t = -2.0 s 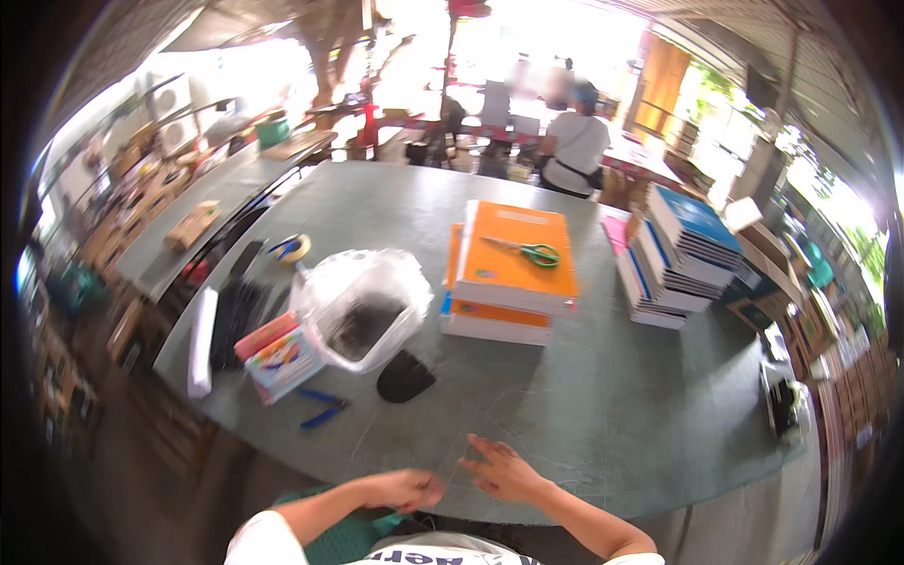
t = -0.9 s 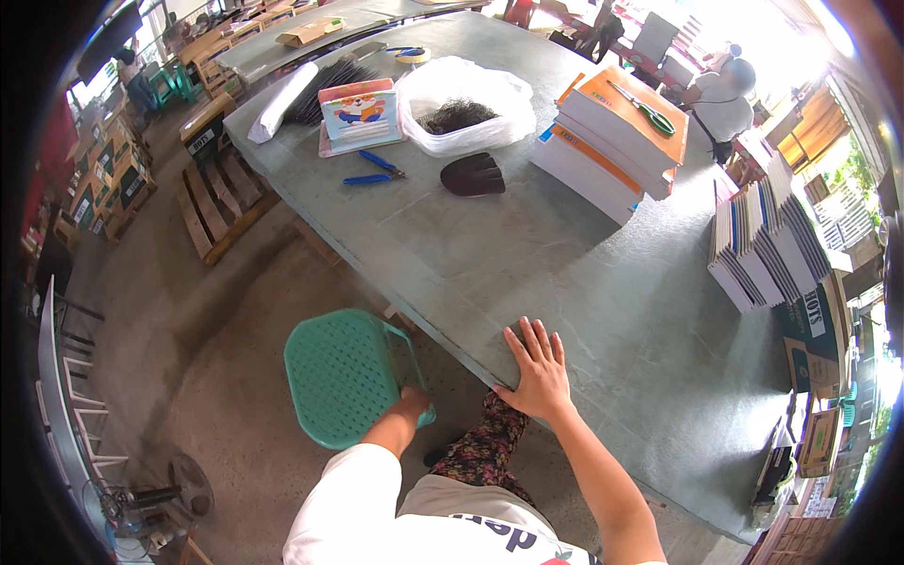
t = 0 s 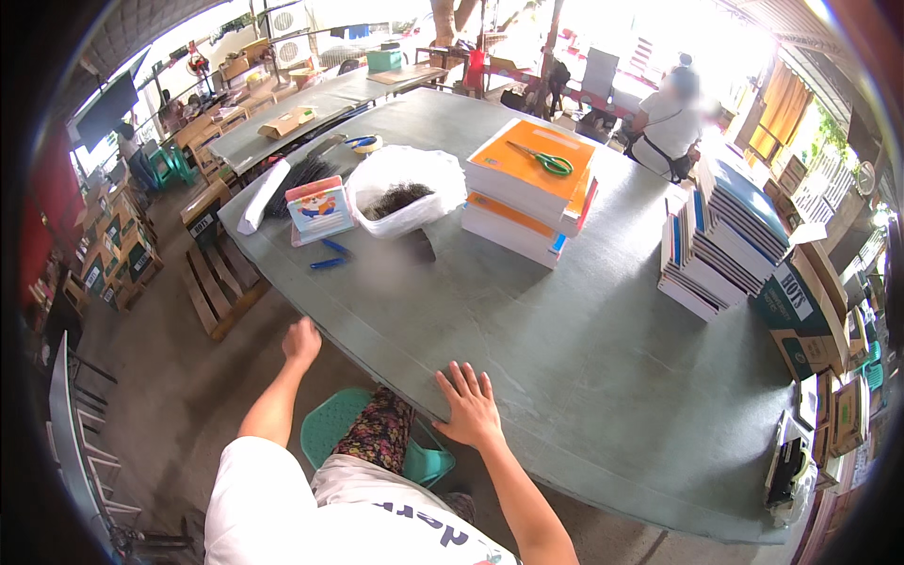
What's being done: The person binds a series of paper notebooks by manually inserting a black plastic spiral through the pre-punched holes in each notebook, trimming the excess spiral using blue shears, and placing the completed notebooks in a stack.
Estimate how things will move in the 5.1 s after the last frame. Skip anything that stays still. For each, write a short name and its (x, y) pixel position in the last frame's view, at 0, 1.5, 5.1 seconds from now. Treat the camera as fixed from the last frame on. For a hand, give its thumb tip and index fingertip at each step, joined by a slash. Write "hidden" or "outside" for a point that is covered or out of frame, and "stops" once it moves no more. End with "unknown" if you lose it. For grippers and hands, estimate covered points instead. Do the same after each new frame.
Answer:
bundle of red and white packets: (319, 210) (321, 181) (390, 433)
left hand: (312, 331)/(309, 329) (320, 201)/(320, 165) unknown
right hand: (435, 423)/(439, 373) (539, 394)/(539, 385) unknown

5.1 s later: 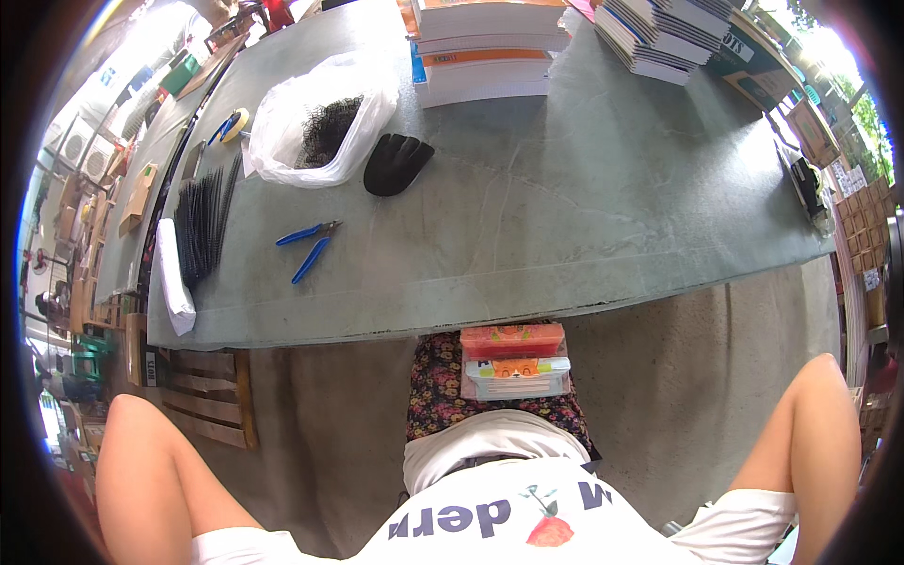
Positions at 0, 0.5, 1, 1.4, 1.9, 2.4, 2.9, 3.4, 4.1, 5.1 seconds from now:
bundle of red and white packets: (516, 362) (516, 362) (516, 362) (512, 360) (502, 342) stops
green-handled scissors: outside outside outside outside outside outside outside outside (454, 14) (454, 14)
batch of orange-covered notebooks: (487, 8) (487, 8) (487, 8) (487, 8) (487, 8) (484, 8) (477, 8) (548, 66) (528, 173) (520, 160)
batch of pink-covered notebooks: hidden hidden hidden hidden hidden (488, 36) (480, 40) (524, 85) (515, 215) (500, 198)
black curved pad: (397, 164) (397, 164) (397, 164) (397, 164) (397, 164) (397, 164) (397, 164) (397, 164) (400, 154) (386, 182)

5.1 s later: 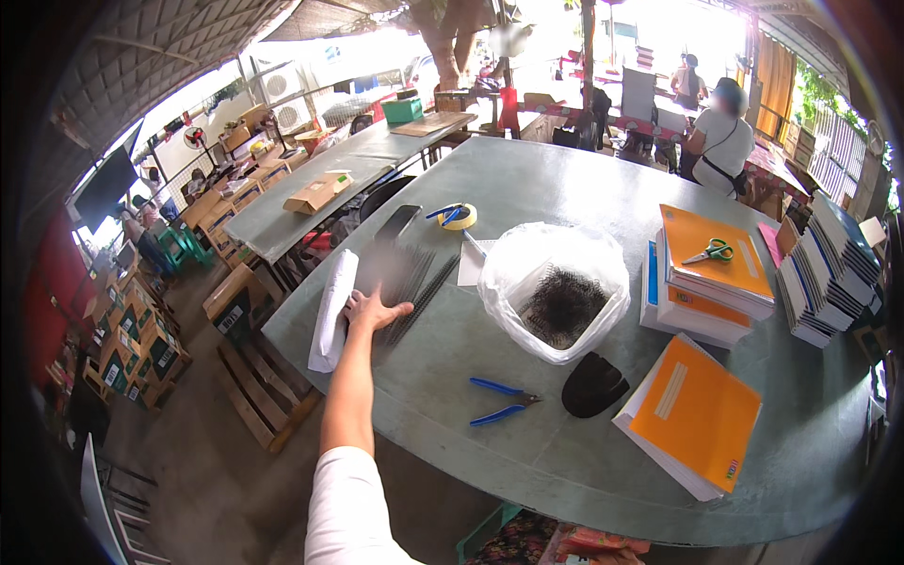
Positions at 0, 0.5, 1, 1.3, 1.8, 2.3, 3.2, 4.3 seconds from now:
bundle of red and white packets: (596, 547) (572, 555) (583, 563) outside (602, 562) outside stops
batch of orange-covered notebooks: (695, 412) (695, 412) (695, 412) (695, 412) (699, 411) (717, 421) (621, 471) (603, 550)
long white paper packet: (333, 309) (334, 303) (347, 323) (350, 331) stops
bundle of black spirals: (391, 290) (408, 320) stops
left hand: (402, 308)/(372, 281) (363, 325)/(344, 298) (356, 346)/(332, 322) (465, 376)/(464, 354) outside/(625, 559) (595, 555)/(612, 529) (568, 489)/(568, 448) outside/(556, 543)
right hand: outside/(593, 558) (572, 564)/(576, 561) outside/(581, 563) (624, 440)/(636, 415) (627, 424)/(625, 399) (673, 406)/(680, 378) (652, 508)/(666, 486) outside/(641, 555)

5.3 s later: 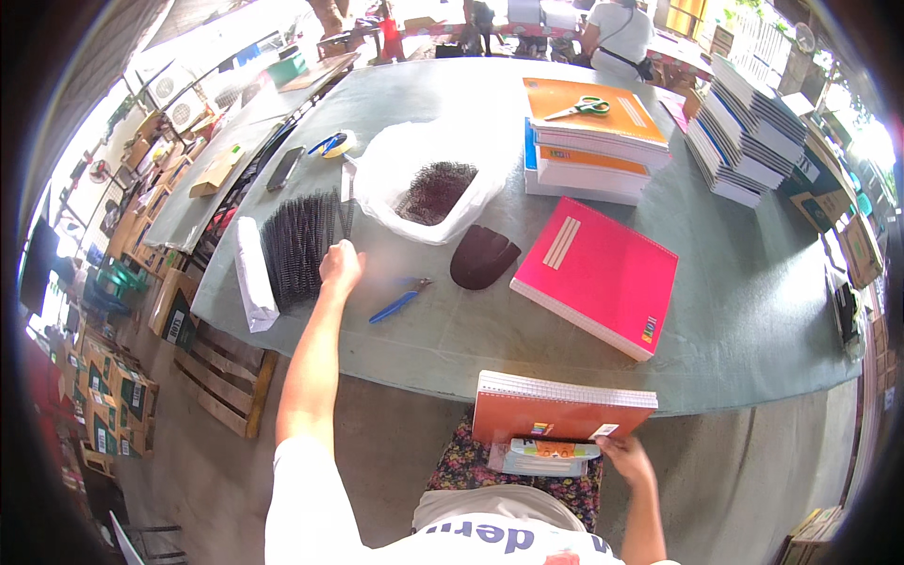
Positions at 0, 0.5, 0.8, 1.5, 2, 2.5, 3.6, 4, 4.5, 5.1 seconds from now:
single black plastic spiral: (346, 226) (257, 233) (193, 275) (444, 420) (422, 487) (402, 547) (447, 408) (445, 413) (440, 411) (374, 459)
left hand: (358, 256)/(349, 255) (241, 203)/(244, 202) (162, 253)/(185, 243) (452, 404)/(451, 410) (415, 556)/(399, 550) outside (493, 412)/(482, 409) (490, 415)/(480, 416) (482, 415)/(478, 415) (457, 425)/(453, 383)
right hand: (598, 445)/(608, 434) (573, 400)/(564, 360) (503, 400)/(505, 381) (511, 440)/(494, 423) (520, 424)/(505, 404) (518, 416)/(506, 397) (512, 443)/(502, 427) (515, 437)/(499, 420) (514, 438)/(497, 423) (488, 416)/(498, 403)

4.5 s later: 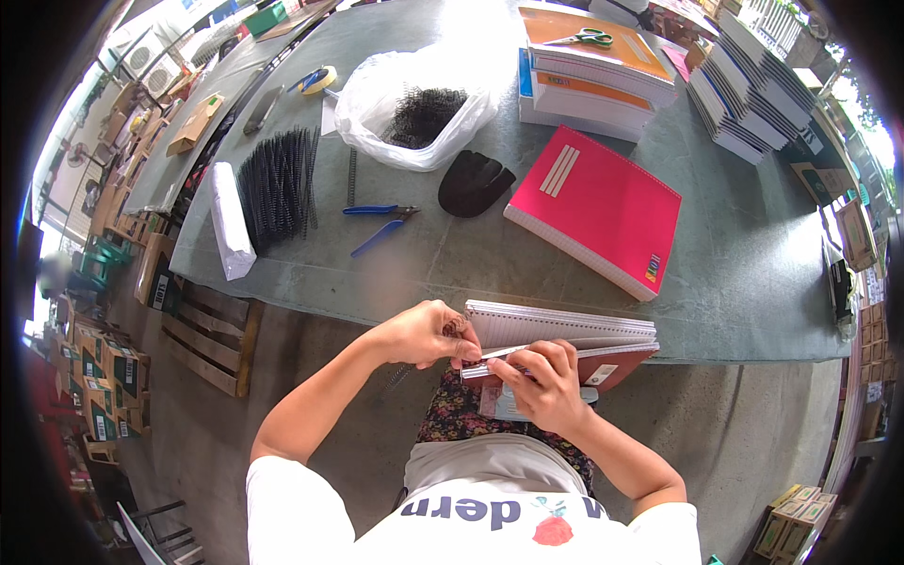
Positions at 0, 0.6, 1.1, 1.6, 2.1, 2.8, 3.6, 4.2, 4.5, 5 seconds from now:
black curved pad: (475, 185) (475, 185) (475, 185) (475, 185) (475, 185) (475, 185) (453, 212) (439, 351) (473, 361) (503, 368)
single black plastic spiral: (431, 350) (357, 410) (414, 369) (424, 348) (439, 353) (374, 343) (451, 346) (451, 346) (451, 346) (474, 324)
left hand: (476, 356)/(471, 356) (449, 367)/(444, 320) (424, 337)/(437, 333) (432, 353)/(431, 339) (454, 348)/(450, 337) (435, 357)/(431, 340) (441, 199)/(427, 173) (433, 369)/(447, 349) (446, 366)/(473, 346) (483, 356)/(506, 334)
right hand: (511, 381)/(493, 364) (483, 356)/(493, 341) (458, 350)/(479, 334) (463, 338)/(488, 339) (478, 344)/(473, 326) (464, 334)/(472, 323) (490, 346)/(494, 329) (524, 355)/(534, 349) (528, 347)/(540, 347) (609, 377)/(606, 354)

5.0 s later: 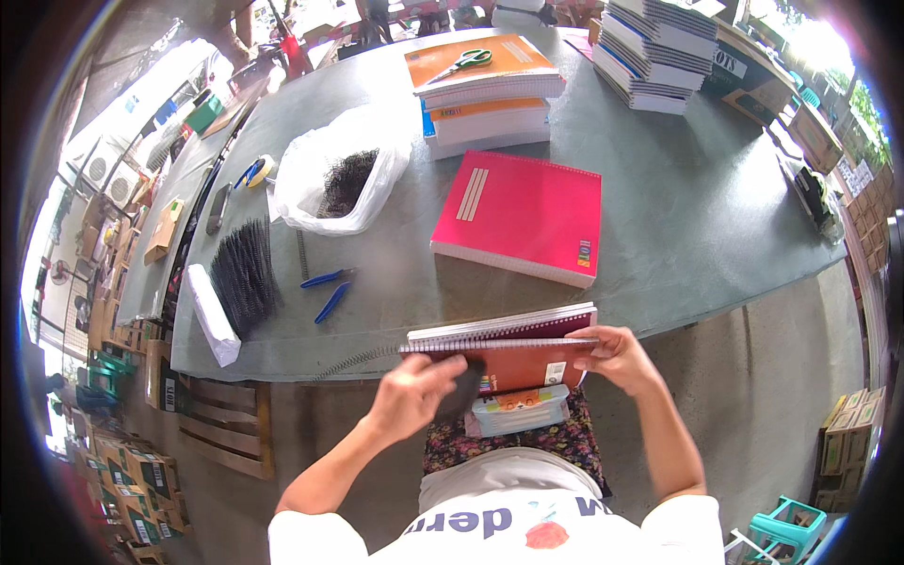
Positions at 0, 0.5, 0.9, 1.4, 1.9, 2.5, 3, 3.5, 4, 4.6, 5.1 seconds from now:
black curved pad: (459, 387) (486, 381) (499, 361) (535, 370) (407, 276) (388, 285) stops
single black plastic spiral: (388, 353) (439, 348) (461, 341) (510, 341) (509, 346) (515, 354) (471, 350) (487, 343) (439, 376) (426, 363) (453, 353)
blue-handled shears: (331, 290) (331, 290) (331, 290) (331, 290) (331, 290) (331, 290) (331, 290) (342, 286) (340, 297) (389, 398) (384, 393)
left hand: (438, 381)/(450, 357) (464, 382)/(487, 360) (476, 364)/(494, 341) (514, 371)/(545, 350) (391, 258)/(384, 249) (560, 367)/(556, 344) (584, 364)/(577, 359) (346, 307)/(347, 277) (345, 313)/(334, 290) (402, 414)/(405, 395) (394, 407)/(391, 397)
right hand: (567, 369)/(557, 349) (562, 357)/(558, 342) (563, 353)/(557, 339) (584, 336)/(557, 341) (551, 348)/(545, 343) (558, 372)/(556, 359) (572, 374)/(566, 368) (594, 332)/(587, 321) (501, 377)/(499, 359) (405, 364)/(387, 349) (407, 369)/(394, 359)

